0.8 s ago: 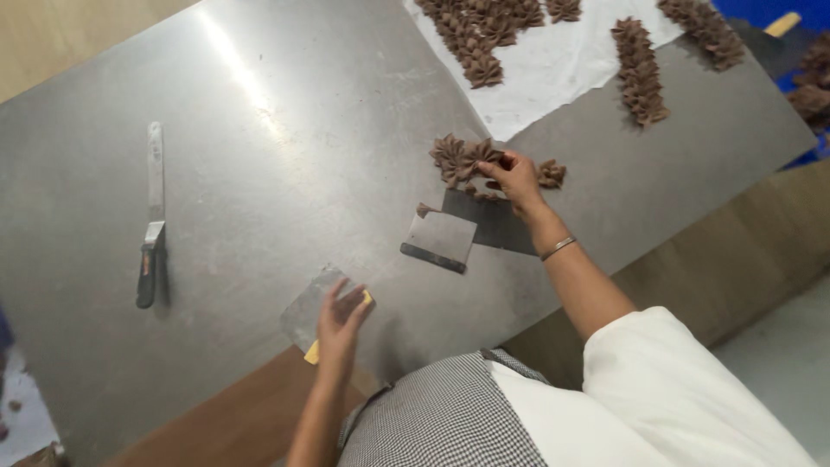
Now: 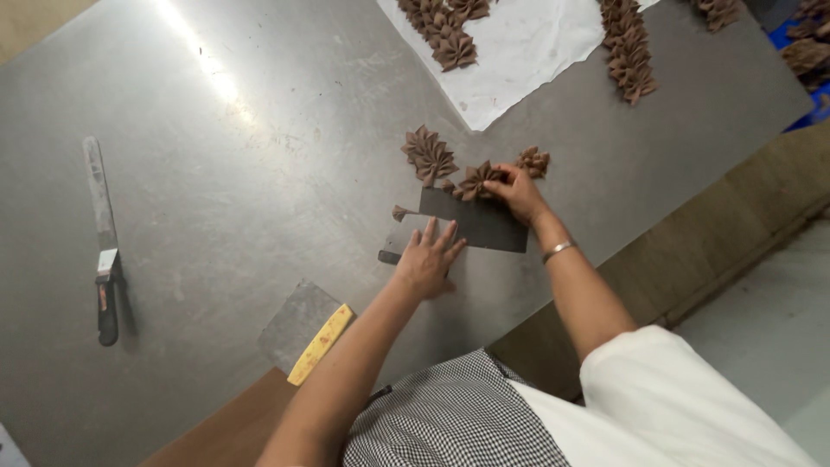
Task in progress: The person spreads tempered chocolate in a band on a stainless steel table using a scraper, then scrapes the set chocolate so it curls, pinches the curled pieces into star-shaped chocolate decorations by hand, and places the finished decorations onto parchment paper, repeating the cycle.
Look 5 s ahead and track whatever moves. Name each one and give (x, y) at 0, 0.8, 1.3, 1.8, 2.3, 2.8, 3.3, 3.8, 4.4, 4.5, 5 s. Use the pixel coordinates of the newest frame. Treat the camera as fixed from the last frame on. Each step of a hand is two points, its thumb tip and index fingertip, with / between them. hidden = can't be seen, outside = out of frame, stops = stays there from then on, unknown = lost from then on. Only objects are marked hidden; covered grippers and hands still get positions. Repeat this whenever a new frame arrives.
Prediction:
yellow-handled scraper: (306, 332) (306, 332) (306, 332) (306, 332) (306, 332) (306, 332) (306, 332) (306, 332) (307, 272) (307, 246) (300, 219)
black-handled steel scraper: (407, 237) (428, 261) (425, 254) (425, 254) (395, 296) (413, 312) (424, 329) (423, 328) (422, 346) stops
dark rectangular scraper plate: (477, 221) (485, 239) (485, 258) (485, 258) (485, 258) (471, 295) (482, 297) (443, 302) (492, 267) (490, 266) (526, 257)
star-shaped chocolate decoration: (480, 182) (516, 189) (467, 190) (441, 173) stops
left hand: (456, 289)/(464, 237) (442, 225)/(451, 207) (409, 285)/(402, 256) (354, 355)/(347, 330) (383, 316)/(351, 292) (401, 350)/(411, 314) (404, 366)/(414, 330) (404, 363)/(417, 322) (332, 292)/(345, 256) (317, 273)/(310, 222) (313, 441)/(305, 441)
right hand: (482, 180)/(480, 170) (518, 190)/(516, 176) (473, 200)/(473, 193) (495, 179)/(497, 170) (406, 339)/(391, 322) (492, 322)/(507, 276) (523, 308)/(513, 290) (474, 291)/(457, 274) (497, 251)/(486, 230) (498, 257)/(484, 234) (471, 297)/(474, 265)

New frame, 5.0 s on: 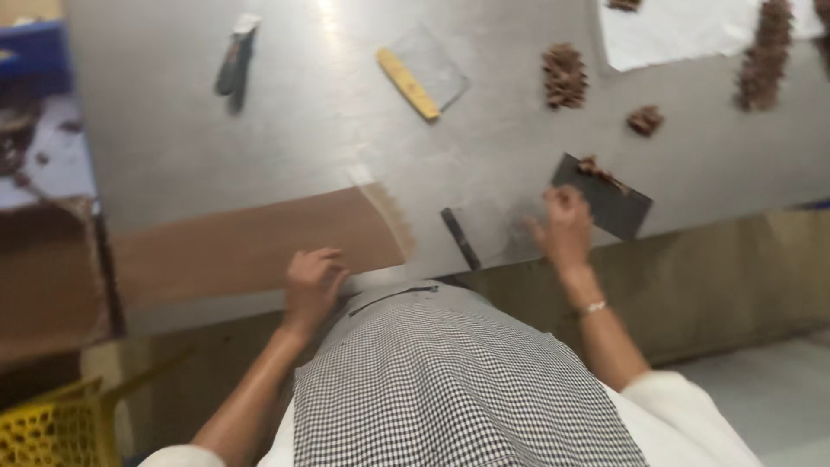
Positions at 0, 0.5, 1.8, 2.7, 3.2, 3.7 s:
black-handled steel scraper: (480, 232) (470, 214) (389, 149) (113, 185) (349, 100) (478, 230)
left hand: (344, 271)/(337, 268) (321, 301)/(315, 286) (401, 214)/(383, 184) (193, 233)/(175, 205) outside unknown
right hand: (524, 221)/(544, 191) (502, 260)/(481, 230) (397, 148)/(406, 111) (153, 175)/(139, 133) (373, 95)/(378, 75) (499, 240)/(504, 216)

